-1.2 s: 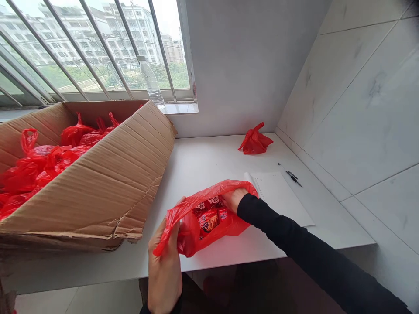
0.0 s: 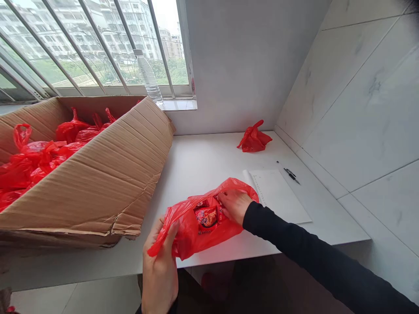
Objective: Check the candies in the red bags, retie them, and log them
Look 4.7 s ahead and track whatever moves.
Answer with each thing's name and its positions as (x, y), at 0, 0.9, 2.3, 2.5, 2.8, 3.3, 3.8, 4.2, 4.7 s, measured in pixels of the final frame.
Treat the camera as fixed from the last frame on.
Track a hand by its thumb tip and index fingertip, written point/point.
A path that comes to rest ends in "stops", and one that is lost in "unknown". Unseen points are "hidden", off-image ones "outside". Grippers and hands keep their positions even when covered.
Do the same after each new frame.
red plastic bag of candies: (203, 222) (206, 220) (204, 215) (198, 228) (201, 273) (212, 235) (203, 254) (200, 261) (207, 247)
left hand: (178, 223)/(176, 219) (180, 219)/(183, 229) (159, 211)/(160, 222) (117, 194)/(141, 213) (149, 196)/(152, 218) (240, 224)/(238, 204) (193, 188)/(208, 191) (205, 213)/(206, 210) (177, 217)/(199, 193)
right hand: (224, 208)/(221, 202) (228, 217)/(225, 204) (248, 187)/(238, 183) (270, 161)/(263, 162) (262, 168)/(267, 168) (215, 209)/(204, 220) (215, 191)/(211, 194) (206, 203)/(193, 191) (196, 204)/(192, 207)

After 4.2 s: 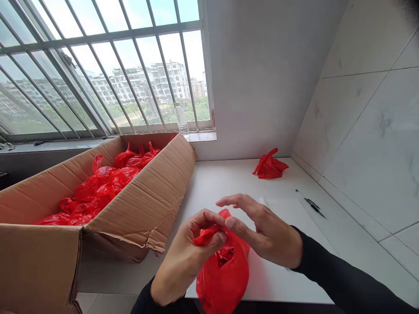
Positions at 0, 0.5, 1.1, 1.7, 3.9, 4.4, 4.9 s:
red plastic bag of candies: (223, 270) (228, 264) (224, 260) (226, 266) hidden hidden hidden
red plastic bag of candies: (270, 167) (270, 167) (270, 167) (270, 167) (270, 167) (266, 159) (235, 193)
left hand: (227, 231)/(228, 230) (204, 234)/(222, 215) (187, 261)/(193, 244) (220, 264)/(225, 240) unknown
right hand: (228, 223)/(218, 212) (220, 223)/(216, 226) (247, 221)/(249, 227) (233, 249)/(227, 238) unknown

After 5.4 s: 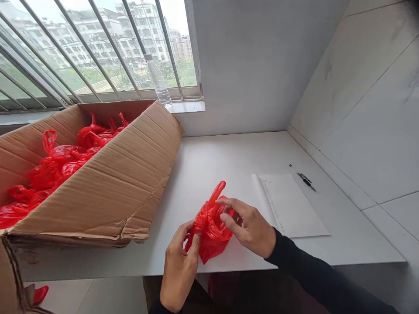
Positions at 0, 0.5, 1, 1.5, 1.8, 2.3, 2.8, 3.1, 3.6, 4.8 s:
red plastic bag of candies: (212, 229) (206, 227) (207, 229) (204, 237) (200, 239) (213, 233) (210, 235) (211, 236) (208, 240) (213, 243)
left hand: (200, 231)/(200, 219) (177, 230)/(175, 225) (169, 227)/(173, 220) (181, 227)/(170, 231) (175, 229)/(175, 223) (194, 240)/(184, 218) (173, 226)/(185, 216) (173, 233)/(185, 220) (162, 241)/(178, 229) (171, 235)/(190, 221)
right hand: (223, 218)/(217, 207) (237, 213)/(228, 205) (245, 204)/(245, 211) (236, 227)/(225, 219) (213, 247)/(212, 255) (225, 222)/(219, 206) (229, 220)/(230, 221) (239, 222)/(230, 219) (233, 235)/(225, 227) unknown

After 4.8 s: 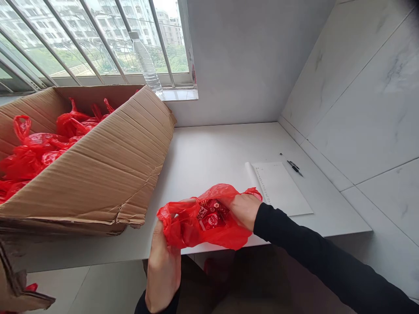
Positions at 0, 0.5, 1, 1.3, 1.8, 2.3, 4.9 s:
red plastic bag of candies: (208, 222) (208, 222) (206, 225) (206, 225) (207, 225) (208, 223) (200, 228)
left hand: (167, 215)/(185, 203) (163, 215)/(182, 204) (165, 215)/(180, 207) (164, 216)/(181, 206) (165, 215)/(181, 205) (165, 215)/(182, 204) (149, 225)/(166, 211)

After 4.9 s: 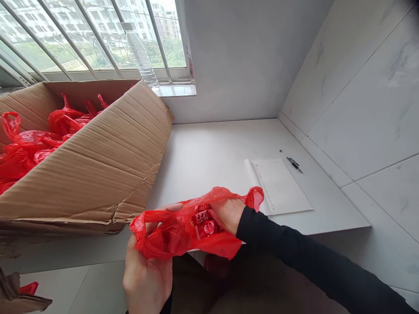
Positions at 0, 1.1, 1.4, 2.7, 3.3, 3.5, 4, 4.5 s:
red plastic bag of candies: (199, 227) (206, 224) (208, 224) (205, 223) (205, 222) (205, 222) (200, 220) (214, 216)
gold candy packet with red characters: hidden hidden hidden (223, 190) (227, 192) (226, 192) (207, 213) (212, 212)
left hand: (145, 225)/(164, 211) (148, 223)/(173, 214) (143, 222)/(168, 216) (143, 219)/(163, 212) (146, 217)/(168, 211) (145, 218)/(169, 211) (143, 219)/(170, 212) (184, 221)/(179, 209)
right hand: (214, 211)/(209, 209) (214, 209)/(212, 210) (221, 210)/(217, 212) (237, 162)/(243, 178) (238, 166)/(242, 181) (238, 167)/(242, 181) (227, 209)/(226, 210) (250, 191)/(246, 175)

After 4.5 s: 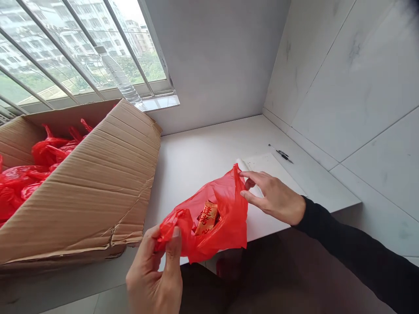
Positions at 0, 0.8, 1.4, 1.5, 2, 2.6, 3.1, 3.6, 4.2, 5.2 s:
red plastic bag of candies: (209, 222) (218, 280) (222, 250) (227, 262) (206, 258) (225, 250) (222, 232) (219, 220) stops
left hand: (179, 233)/(175, 221) (193, 241)/(187, 216) (227, 239)/(226, 244) (232, 237)/(226, 256) (198, 222)/(213, 220) (191, 223)/(208, 203) (193, 220)/(206, 197) (195, 212)/(206, 198) (189, 211)/(196, 204) (193, 220)/(199, 191)
right hand: (243, 191)/(237, 176) (211, 207)/(187, 212) (195, 234)/(184, 232) (192, 245)/(187, 240) (216, 239)/(226, 241) (214, 217)/(202, 209) (219, 197)/(216, 197) (215, 198)/(212, 188) (211, 198)/(202, 194) (212, 182)/(213, 187)

